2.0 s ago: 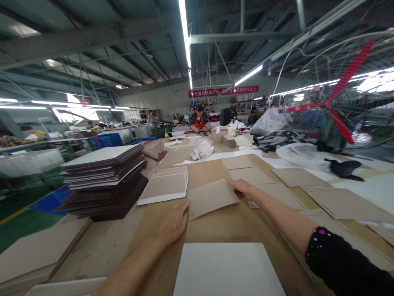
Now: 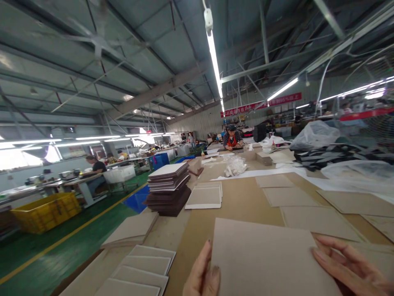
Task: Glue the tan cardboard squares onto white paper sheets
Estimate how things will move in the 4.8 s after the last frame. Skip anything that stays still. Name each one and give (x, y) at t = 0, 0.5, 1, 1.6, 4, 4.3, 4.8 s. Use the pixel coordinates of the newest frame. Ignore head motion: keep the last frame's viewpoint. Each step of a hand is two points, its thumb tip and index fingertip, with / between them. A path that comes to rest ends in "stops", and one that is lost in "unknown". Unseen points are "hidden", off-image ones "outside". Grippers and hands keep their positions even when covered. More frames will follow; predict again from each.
tan cardboard square: (265, 261) (267, 288) outside (266, 294) (261, 291) (262, 294) outside

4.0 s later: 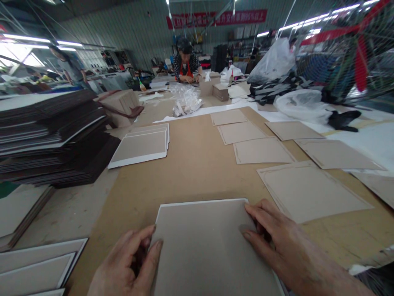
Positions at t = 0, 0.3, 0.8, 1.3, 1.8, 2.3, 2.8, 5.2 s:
tan cardboard square: (209, 251) (209, 257) (211, 257) (212, 254) (214, 255) (215, 259) (213, 267) (133, 152)
white paper sheet: (206, 202) (206, 202) (206, 202) (206, 202) (206, 202) outside outside (128, 168)
right hand: (249, 227)/(243, 216) (248, 228)/(243, 221) (248, 243)/(216, 231) (252, 201)/(241, 198) (245, 206)/(237, 198) (244, 205)/(243, 203) (254, 223)/(237, 211) (224, 142)/(226, 140)

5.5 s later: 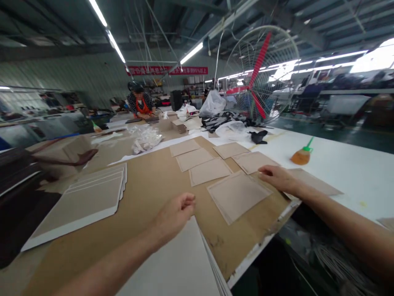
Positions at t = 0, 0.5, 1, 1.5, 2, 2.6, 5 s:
tan cardboard square: (238, 195) (233, 195) (232, 197) (235, 197) (239, 204) (244, 214) outside
left hand: (193, 206)/(195, 202) (228, 218)/(228, 208) unknown
right hand: (255, 175)/(257, 175) (256, 186)/(260, 184) (256, 185)/(259, 183) (268, 196)/(265, 190) (272, 189)/(267, 187) (293, 198)/(285, 197) (207, 257)/(203, 238)

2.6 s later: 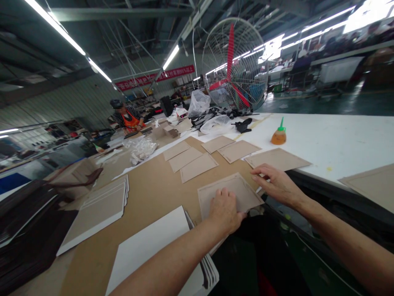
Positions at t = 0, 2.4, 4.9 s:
tan cardboard square: (230, 198) (174, 277) (174, 266)
left hand: (248, 214)/(236, 201) outside unknown
right hand: (254, 177)/(251, 177) (186, 233)/(186, 221) (181, 225)/(182, 219)

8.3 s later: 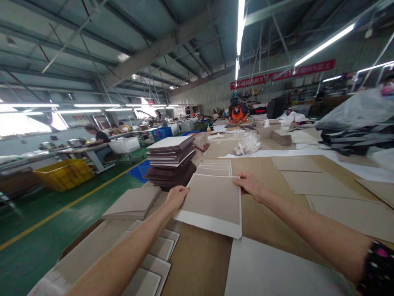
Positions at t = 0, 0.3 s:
tan cardboard square: (212, 198) (208, 186)
white paper sheet: (208, 224) (204, 204)
left hand: (190, 187)/(189, 192) (190, 178)/(188, 179)
right hand: (231, 178)/(232, 180) (222, 173)/(224, 174)

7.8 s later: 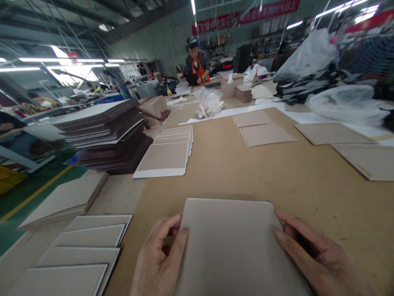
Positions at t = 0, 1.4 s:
tan cardboard square: (233, 248) (229, 237)
right hand: (280, 236)/(275, 219) (273, 231)/(268, 215)

